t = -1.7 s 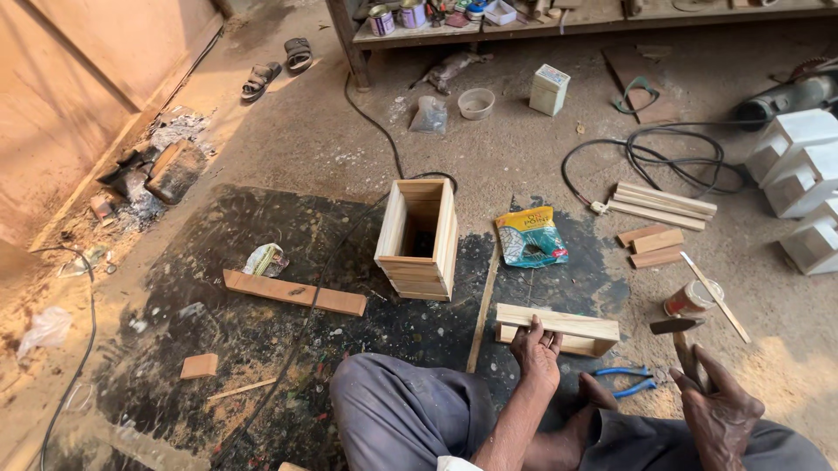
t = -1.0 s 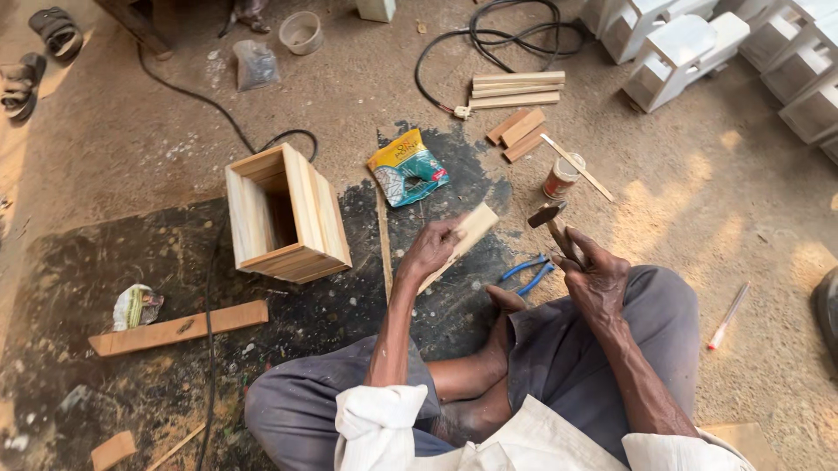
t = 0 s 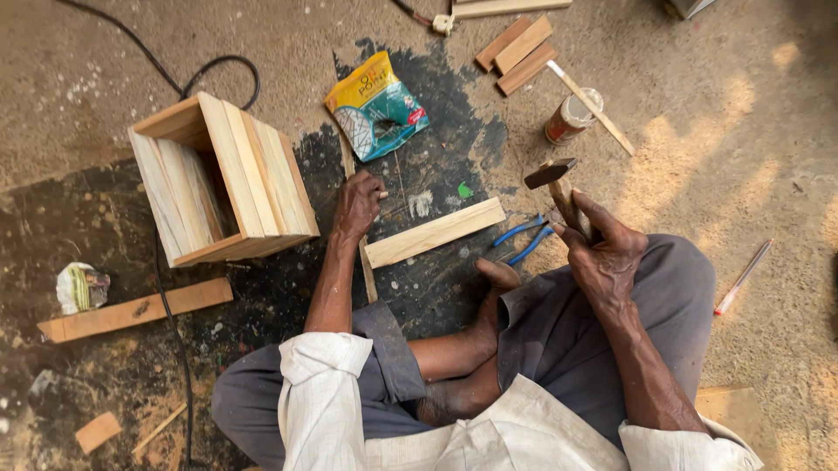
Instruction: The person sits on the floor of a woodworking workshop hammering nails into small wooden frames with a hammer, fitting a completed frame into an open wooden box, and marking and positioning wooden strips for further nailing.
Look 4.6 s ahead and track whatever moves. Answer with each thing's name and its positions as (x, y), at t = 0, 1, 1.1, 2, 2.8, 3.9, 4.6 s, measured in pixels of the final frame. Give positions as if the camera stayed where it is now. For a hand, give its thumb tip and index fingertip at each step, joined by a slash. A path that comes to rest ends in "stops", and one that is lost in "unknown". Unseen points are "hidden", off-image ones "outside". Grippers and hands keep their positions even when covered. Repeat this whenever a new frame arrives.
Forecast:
hammer with wooden handle: (562, 195) (572, 214) (573, 215) (562, 216) (543, 216) (539, 221) (526, 228)
left hand: (377, 190)/(383, 186) (485, 225)/(490, 217) (485, 224)/(491, 215) (493, 209)/(493, 191) (492, 208)/(488, 190) (511, 235)/(490, 209) (497, 235)/(487, 211)
right hand: (556, 227)/(579, 191) (568, 247)/(588, 215) (567, 247)/(587, 215) (561, 248)/(580, 219) (548, 246)/(551, 223) (544, 254)/(549, 230) (547, 269)/(534, 235)

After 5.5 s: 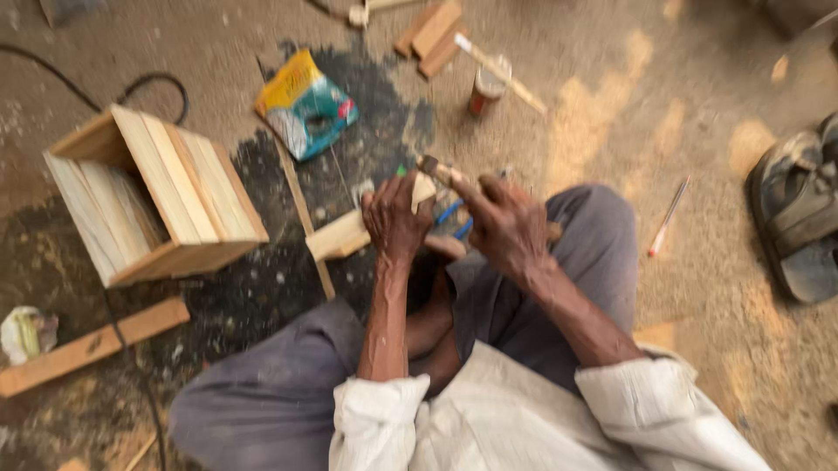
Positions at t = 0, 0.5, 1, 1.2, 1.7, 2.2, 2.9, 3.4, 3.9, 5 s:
hammer with wooden handle: (448, 175) (446, 182) (445, 185) (454, 181) (455, 178) (446, 179) (445, 180) (455, 178) (448, 178) (438, 190)
left hand: (433, 191)/(413, 171) (435, 196)/(415, 177) (432, 198)/(413, 173) (432, 203)/(415, 178) (431, 202)/(415, 177) (433, 196)/(413, 175) (430, 200)/(408, 168) (430, 200)/(394, 154) stops
right hand: (471, 202)/(455, 177) (479, 225)/(451, 188) (474, 218)/(454, 186) (479, 207)/(460, 181) (475, 207)/(460, 183) (468, 212)/(453, 179) (474, 211)/(451, 182) (469, 207)/(458, 179) (467, 204)/(451, 177) (467, 224)/(444, 194)

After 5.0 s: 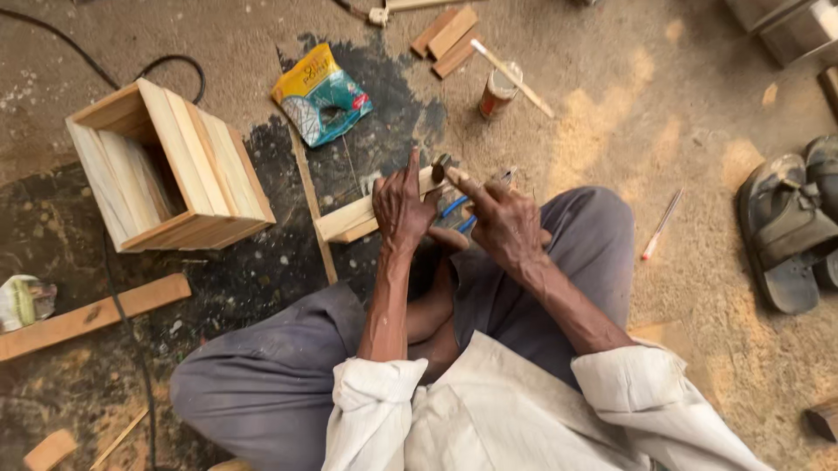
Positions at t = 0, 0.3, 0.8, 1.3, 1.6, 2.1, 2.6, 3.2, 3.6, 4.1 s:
hammer with wooden handle: (453, 177) (493, 173) (491, 166) (492, 181) (492, 181) (492, 181) (492, 181) (486, 173) (463, 153) (413, 114)
small rectangular wooden frame: (380, 208) (380, 206) (378, 202) (377, 216) (375, 218) (373, 217) (374, 200) (372, 192) (361, 194) (363, 192)
left hand: (440, 192)/(412, 148) (410, 198)/(363, 155) (314, 229)/(321, 219) (311, 244)/(310, 223) (308, 250)/(311, 227) (306, 246)/(308, 227) (333, 233)/(318, 219) (390, 203)/(369, 186) (379, 202)/(351, 174) (371, 190)/(340, 162)
right hand: (479, 210)/(460, 180) (491, 194)/(506, 156) (457, 174)/(459, 160) (435, 210)/(439, 189) (434, 215)/(438, 195) (434, 210)/(437, 192) (440, 200)/(438, 181) (470, 210)/(486, 166) (453, 189)/(482, 147) (430, 147)/(416, 119)

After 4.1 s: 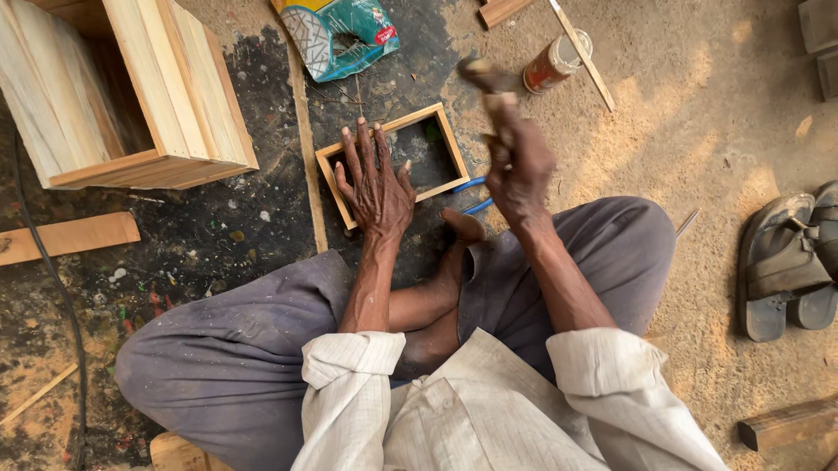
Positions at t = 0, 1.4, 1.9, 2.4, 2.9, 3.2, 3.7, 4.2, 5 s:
hammer with wooden handle: (492, 97) (454, 111) (493, 128) (514, 153) (481, 207) (452, 208) (565, 145) (534, 146) (465, 124)
small rectangular wooden frame: (393, 165) (388, 163) (385, 164) (405, 193) (431, 197) (431, 197) (361, 171) (381, 167) (388, 167)
left hand: (402, 164)/(374, 126) (384, 163)/(368, 121) (338, 175)/(315, 156) (384, 174)/(351, 142) (421, 193)/(393, 160) (419, 192)/(395, 159) (289, 142)/(294, 136) (320, 161)/(302, 147) (411, 162)/(393, 122)
right hand: (492, 135)/(491, 102) (468, 142)/(466, 99) (487, 155)/(506, 123) (502, 190)/(534, 136) (465, 253)/(478, 199) (465, 252)/(467, 199) (549, 174)/(577, 133) (522, 172)/(543, 137) (477, 161)/(476, 118)

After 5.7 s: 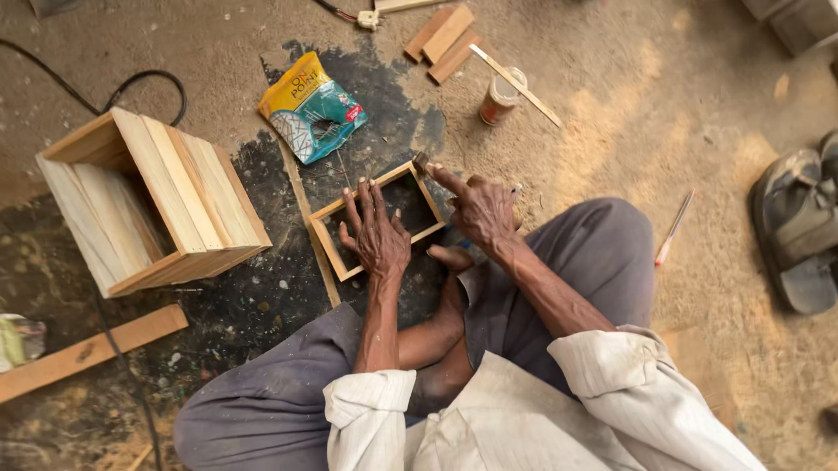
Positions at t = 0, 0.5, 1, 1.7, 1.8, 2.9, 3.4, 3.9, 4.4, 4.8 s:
hammer with wooden handle: (433, 170) (479, 172) (490, 180) (487, 173) (487, 172) (414, 172) (416, 178) (455, 189) (464, 194) (462, 191)
small rectangular wooden frame: (377, 220) (392, 218) (385, 233) (395, 219) (395, 220) (368, 225) (365, 227) (374, 229) (386, 229) (372, 214)
left hand: (393, 212)/(371, 182) (398, 216)/(378, 176) (370, 203)/(368, 197) (422, 213)/(380, 192) (422, 213)/(381, 191) (404, 237)/(367, 193) (401, 235)/(362, 191) (401, 273)/(393, 243) (388, 237)/(373, 218) (365, 175)/(355, 192)
right hand: (456, 202)/(441, 173) (492, 206)/(491, 170) (482, 216)/(497, 179) (488, 210)/(499, 169) (485, 206)/(496, 166) (434, 202)/(423, 173) (443, 204)/(427, 174) (473, 218)/(466, 175) (467, 216)/(474, 179) (468, 212)/(475, 176)

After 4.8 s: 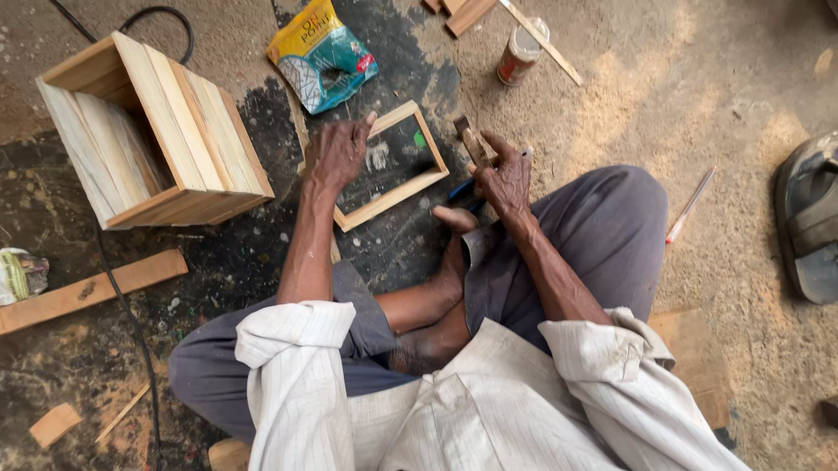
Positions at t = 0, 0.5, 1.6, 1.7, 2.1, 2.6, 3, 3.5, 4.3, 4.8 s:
hammer with wooden handle: (473, 145) (475, 136) (455, 132) (444, 119) (426, 99) (426, 112) (470, 130) (485, 158) (475, 188) (453, 167)
small rectangular wooden frame: (377, 165) (382, 171) (379, 170) (379, 169) (376, 166) (377, 170) (385, 171) (367, 172) (370, 180) (371, 180)
left hand: (373, 122)/(361, 142) (395, 162)/(371, 138) (393, 169)/(361, 143) (394, 169)/(362, 142) (388, 166)/(356, 134) (390, 176)/(358, 142) (371, 155)/(363, 136) (368, 161)/(367, 151) (376, 165)/(372, 172) (380, 162)/(373, 164)
right hand: (477, 168)/(487, 131) (477, 157)/(486, 124) (464, 155)/(468, 118) (453, 146)/(454, 113) (429, 123)/(421, 95) (444, 131)/(434, 106) (468, 140)/(473, 119) (490, 164)/(492, 140) (481, 196)/(480, 172) (446, 195)/(459, 150)

